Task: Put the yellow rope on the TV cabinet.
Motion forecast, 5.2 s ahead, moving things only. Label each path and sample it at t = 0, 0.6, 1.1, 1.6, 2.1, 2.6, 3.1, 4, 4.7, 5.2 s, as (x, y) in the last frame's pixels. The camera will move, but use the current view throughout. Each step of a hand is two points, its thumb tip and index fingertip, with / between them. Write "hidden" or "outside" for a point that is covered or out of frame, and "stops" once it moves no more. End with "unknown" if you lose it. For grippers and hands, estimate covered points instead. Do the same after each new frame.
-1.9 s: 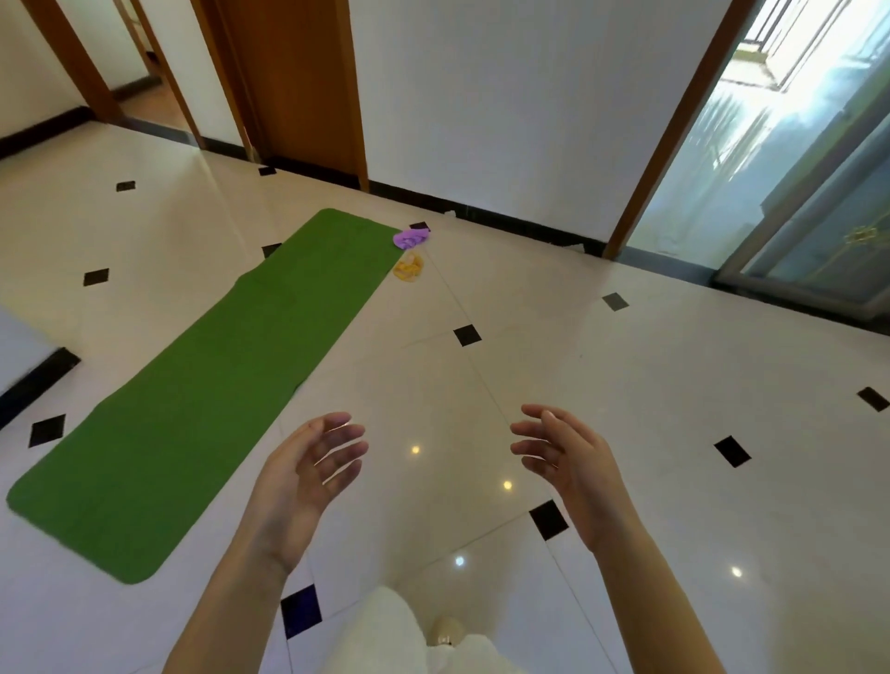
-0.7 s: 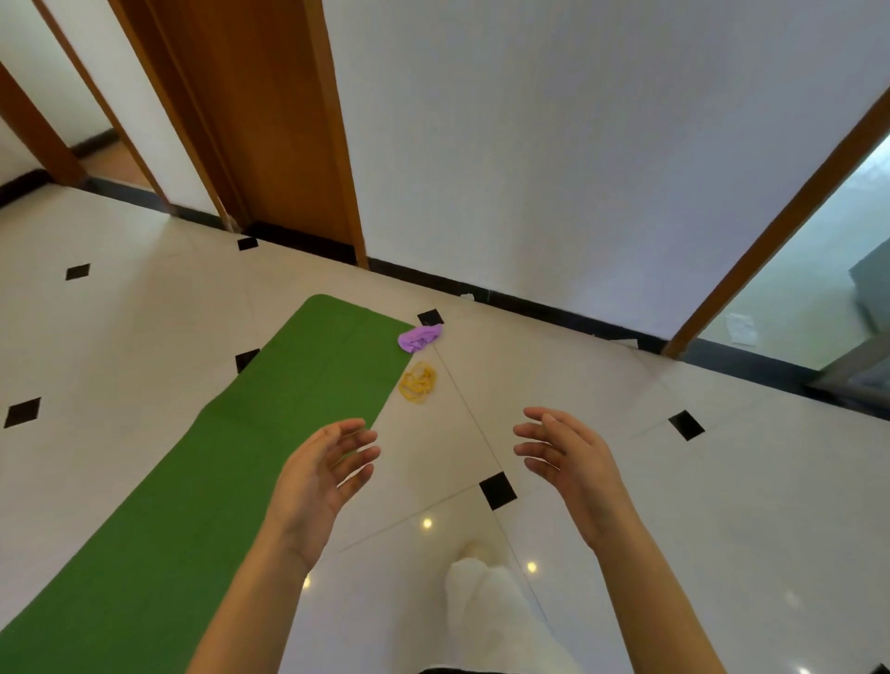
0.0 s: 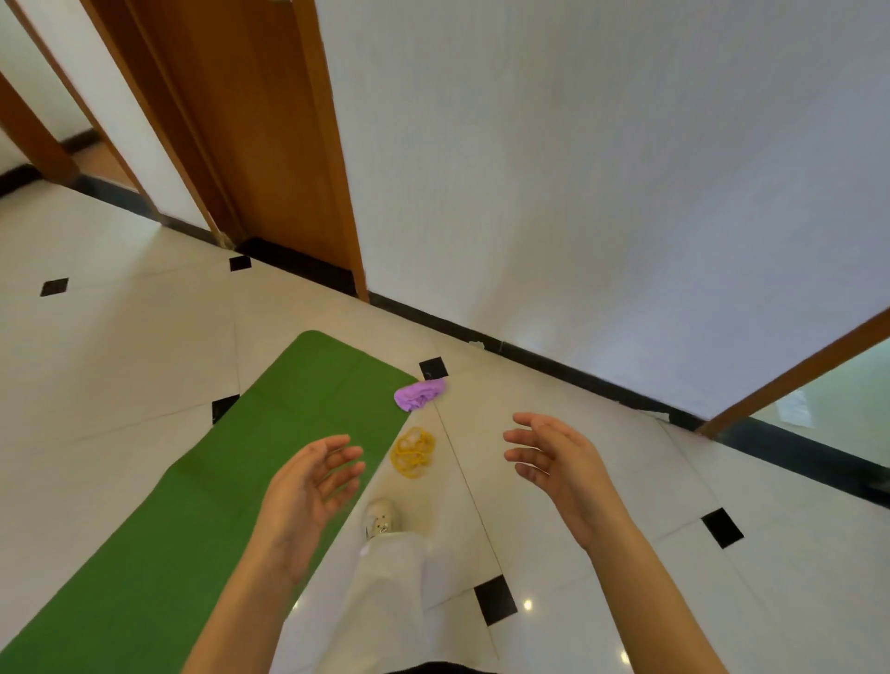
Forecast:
yellow rope: (412, 452) (412, 452) (412, 452) (412, 452) (412, 451) (411, 459) (414, 458) (424, 453) (408, 427) (408, 389)
left hand: (329, 444)/(352, 439) (327, 274)/(342, 274) (373, 324)/(382, 322) (396, 414)/(399, 408) (397, 481)/(399, 441) (396, 479)/(408, 437) (410, 468)/(418, 439) (421, 455)/(424, 446) (422, 425)/(421, 427) (420, 384)/(419, 388)
right hand: (530, 419)/(509, 416) (449, 267)/(440, 268) (440, 307)/(436, 305) (430, 402)/(431, 398) (412, 449)/(427, 424) (404, 476)/(413, 439) (409, 469)/(425, 439) (421, 449)/(425, 438) (447, 428)/(445, 423) (453, 385)/(448, 383)

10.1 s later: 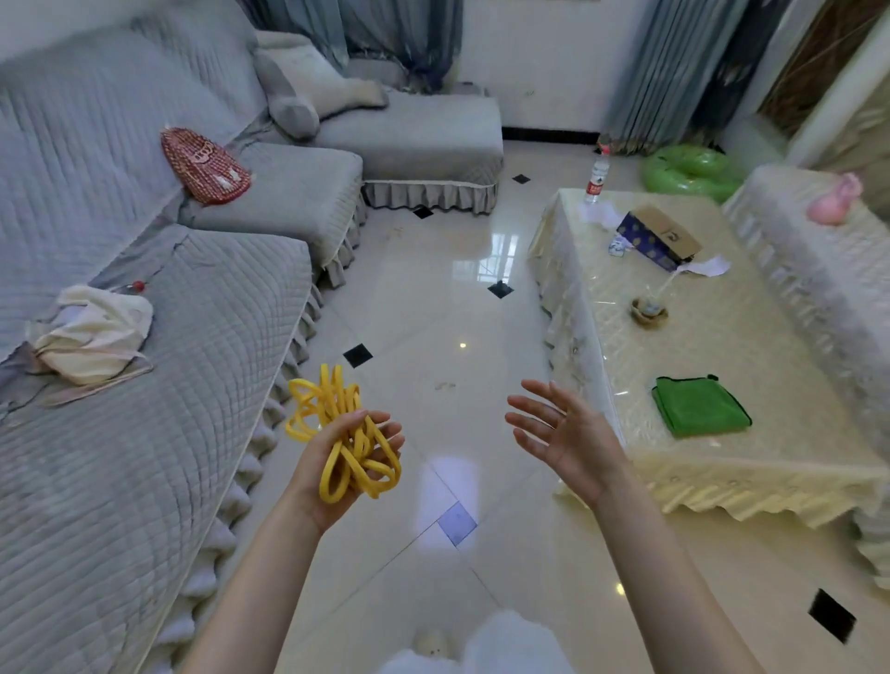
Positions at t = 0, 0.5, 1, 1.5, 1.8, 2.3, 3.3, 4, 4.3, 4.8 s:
yellow rope: (343, 432) (384, 262) (400, 160) (398, 104) (403, 94) (439, 59) (521, 23) (611, 16) (648, 21) (712, 33)
left hand: (371, 415)/(393, 425) (401, 252)/(413, 262) (415, 153)/(424, 159) (410, 100)/(418, 107) (414, 90)/(421, 98) (450, 57)/(454, 63) (529, 23)/(532, 29) (619, 16)/(619, 23) (655, 21)/(655, 27) (718, 36)/(716, 37)
right hand: (544, 387)/(518, 386) (499, 238)/(483, 242) (486, 152)/(475, 155) (465, 98)/(457, 99) (461, 81)/(457, 87) (493, 56)/(487, 57) (566, 27)/(562, 25) (652, 32)/(649, 30) (684, 30)/(680, 28) (741, 30)/(738, 29)

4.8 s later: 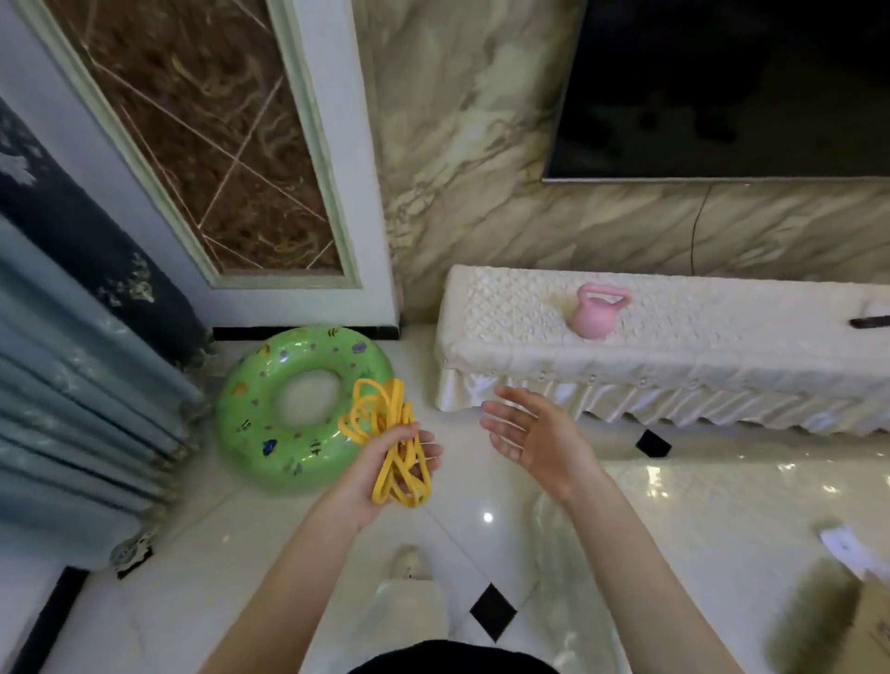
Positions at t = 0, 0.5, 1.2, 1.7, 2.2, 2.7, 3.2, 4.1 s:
yellow rope: (389, 439) (428, 316) (558, 229) (604, 222) (612, 231) (599, 273) (590, 291) (592, 275)
left hand: (418, 430)/(434, 441) (453, 321)/(458, 331) (577, 236)/(579, 243) (620, 232)/(622, 235) (620, 240)/(612, 245) (593, 280)/(586, 279) (586, 300)/(578, 285) (587, 273)/(579, 263)
right hand: (513, 390)/(493, 393) (510, 291)/(495, 286) (604, 209)/(592, 210) (644, 210)/(634, 210) (626, 219)/(630, 227) (605, 260)/(610, 273) (595, 288)/(597, 297) (619, 280)/(615, 280)

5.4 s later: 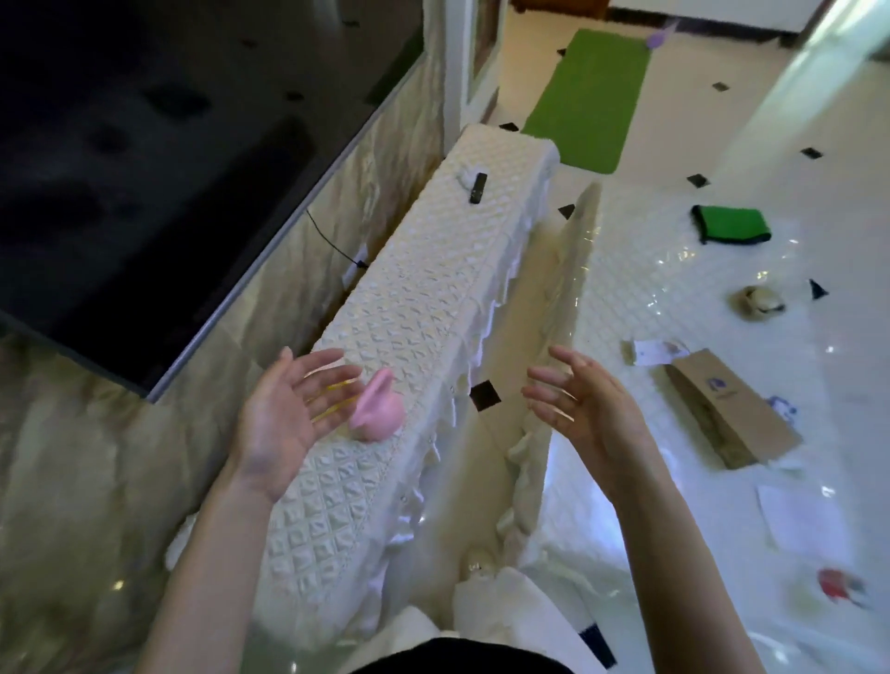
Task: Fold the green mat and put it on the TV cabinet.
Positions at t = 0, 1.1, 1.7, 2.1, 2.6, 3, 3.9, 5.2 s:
left hand: (293, 346)/(346, 352) outside outside outside outside outside outside outside
right hand: (568, 359)/(547, 349) outside outside outside outside outside outside outside

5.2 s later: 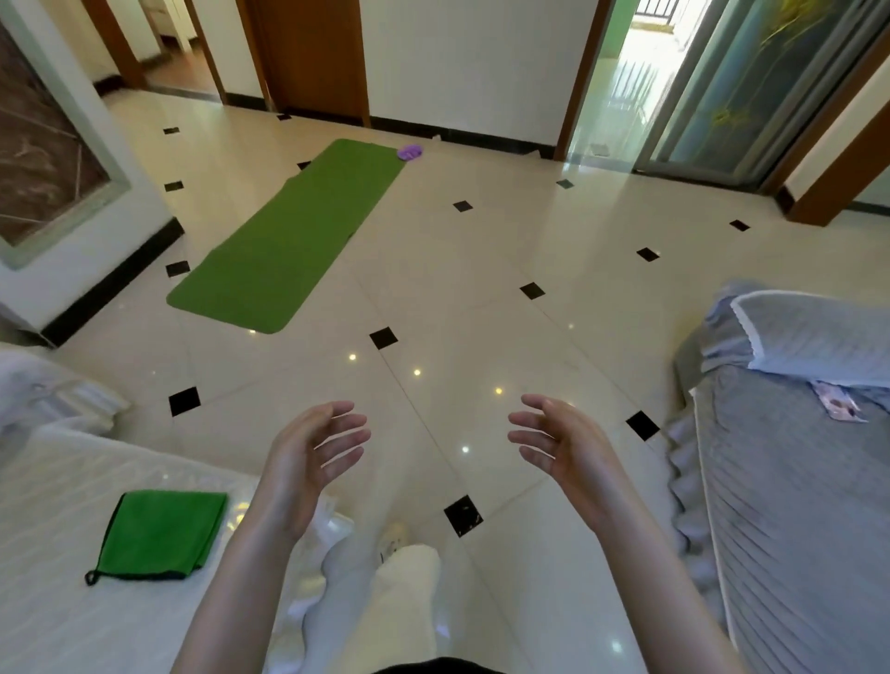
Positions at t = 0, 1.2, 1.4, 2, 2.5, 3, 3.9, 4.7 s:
left hand: (330, 410)/(356, 407) (331, 120)/(342, 119) (335, 104)/(344, 103) (319, 49)/(327, 49) (352, 38)/(359, 38) (384, 18)/(387, 17) (378, 3)/(381, 1) (401, 34)/(402, 30)
right hand: (542, 403)/(520, 401) (418, 99)/(408, 100) (415, 86)/(406, 88) (383, 44)/(375, 44) (410, 30)/(404, 33) (434, 13)/(429, 15) outside (422, 17)/(419, 17)

